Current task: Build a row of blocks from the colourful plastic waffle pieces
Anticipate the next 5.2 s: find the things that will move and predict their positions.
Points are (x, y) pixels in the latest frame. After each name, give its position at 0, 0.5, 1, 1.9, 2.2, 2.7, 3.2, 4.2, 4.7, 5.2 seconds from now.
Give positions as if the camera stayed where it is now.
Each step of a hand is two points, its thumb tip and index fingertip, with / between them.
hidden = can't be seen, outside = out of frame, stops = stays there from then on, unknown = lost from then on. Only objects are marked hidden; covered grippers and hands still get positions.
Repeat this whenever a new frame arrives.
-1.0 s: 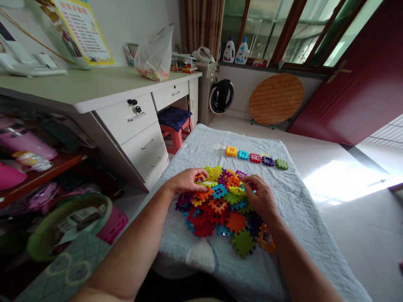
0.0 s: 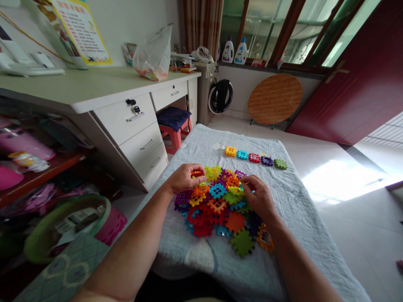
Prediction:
orange waffle piece: (200, 191) (200, 187) (202, 182) (190, 167) (188, 167) (189, 167) (189, 166) (221, 149) stops
left hand: (207, 179)/(205, 179) (205, 197)/(208, 187) (208, 194)/(214, 178) (195, 172)/(194, 158) (191, 173)/(190, 163) (194, 173)/(189, 160) (193, 169)/(189, 158) (217, 154)/(224, 144) (216, 154)/(222, 150) (216, 155)/(222, 144)
right hand: (243, 184)/(240, 184) (243, 184)/(240, 186) (242, 184)/(239, 185) (242, 185)/(239, 186) (241, 185)/(239, 186) (243, 185)/(238, 185) (257, 178)/(253, 178) (262, 178)/(260, 178) stops

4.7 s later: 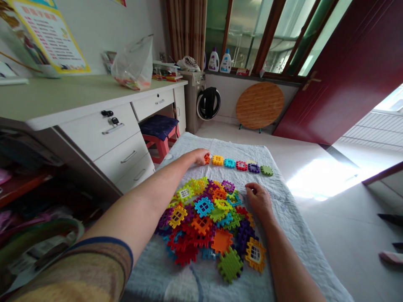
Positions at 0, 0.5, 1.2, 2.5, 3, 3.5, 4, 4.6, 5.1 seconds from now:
lime green waffle piece: (184, 193) (184, 193) hidden hidden hidden hidden hidden hidden (184, 182)
light blue waffle piece: (203, 206) (203, 206) (203, 206) (203, 206) (194, 191) (191, 194) (191, 194) (200, 197) (199, 198)
left hand: (202, 164)/(209, 159) (202, 166)/(209, 154) (192, 179)/(195, 174) (207, 226)/(207, 206) (196, 192)/(201, 184) (180, 179)/(187, 176) (182, 200)/(191, 184) (188, 199)/(199, 184) (187, 189)/(187, 172)

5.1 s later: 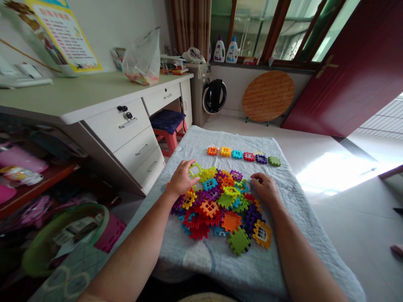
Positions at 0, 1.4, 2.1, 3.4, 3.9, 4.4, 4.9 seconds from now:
lime green waffle piece: (195, 170) (202, 175) (191, 170) (195, 159) (202, 150) stops
left hand: (197, 177)/(197, 161) (207, 180)/(202, 170) (193, 175)/(189, 164) (196, 166)/(195, 157) (198, 157)/(202, 149) (196, 154)/(202, 147) (197, 154)/(203, 148)

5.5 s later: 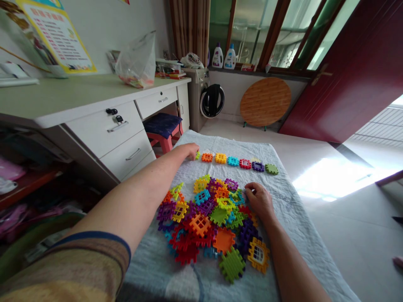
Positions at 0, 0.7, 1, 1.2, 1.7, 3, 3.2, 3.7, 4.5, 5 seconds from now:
purple waffle piece: hidden hidden hidden hidden hidden (205, 190) (206, 191) (207, 193) (216, 198) (216, 198)
left hand: (190, 161)/(198, 154) (203, 180)/(210, 166) (193, 187)/(200, 181) (181, 183)/(186, 179) (187, 183)/(190, 181) (206, 196)/(211, 190) (205, 199)/(215, 189) (208, 200)/(215, 185) (217, 210)/(225, 192) (216, 208)/(227, 191)
right hand: (247, 190)/(245, 190) (249, 190)/(245, 189) (248, 191)/(245, 191) (243, 191)/(241, 186) (235, 190)/(237, 176) (228, 202)/(227, 191) (229, 202)/(227, 191) (227, 202)/(228, 188) (230, 200)/(227, 188) (227, 202)/(224, 190)

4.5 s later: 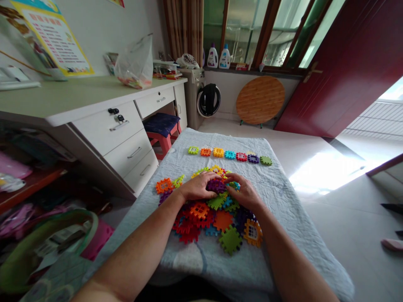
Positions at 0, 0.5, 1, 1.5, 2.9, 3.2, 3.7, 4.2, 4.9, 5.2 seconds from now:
purple waffle piece: (215, 185) (215, 185) (216, 184) (186, 161) (184, 163) (181, 148) stops
left hand: (216, 196)/(223, 180) (215, 194)/(224, 179) (216, 193)/(226, 176) (192, 166)/(188, 152) (181, 171)/(186, 165) (179, 155)/(182, 148) (177, 153)/(183, 148) (178, 153)/(185, 148) (179, 155)/(185, 139) (189, 178)/(194, 163)
right hand: (228, 187)/(224, 177) (225, 188)/(222, 178) (226, 187)/(222, 175) (232, 182)/(231, 172) (232, 183)/(230, 176) (232, 183)/(231, 176) (232, 184)/(230, 177) (232, 183)/(230, 177) (233, 182)/(231, 176) (234, 181)/(233, 175)

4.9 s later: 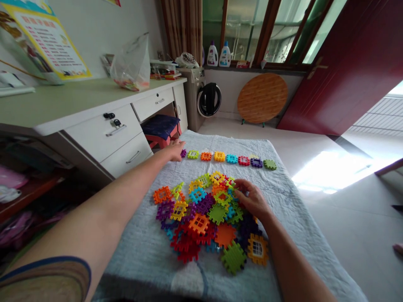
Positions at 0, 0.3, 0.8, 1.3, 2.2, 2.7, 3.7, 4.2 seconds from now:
light blue waffle piece: (198, 195) (198, 195) (198, 195) (200, 187) hidden hidden hidden hidden
pile of colourful waffle pieces: (210, 219) (210, 219) (214, 217) (220, 214) (219, 213) (218, 213) (215, 217) (214, 214)
left hand: (178, 160)/(185, 143) (188, 187)/(193, 170) (181, 254)/(184, 204) (199, 227)/(198, 202) (184, 196)/(184, 189) (191, 197)/(189, 186) (178, 195)/(180, 189) (191, 205)/(193, 200)
right hand: (235, 191)/(233, 184) (237, 190)/(235, 183) (237, 194)/(235, 184) (233, 199)/(232, 184) (236, 189)/(232, 189) (225, 201)/(223, 192) (223, 195)/(219, 186) (219, 205)/(219, 191)

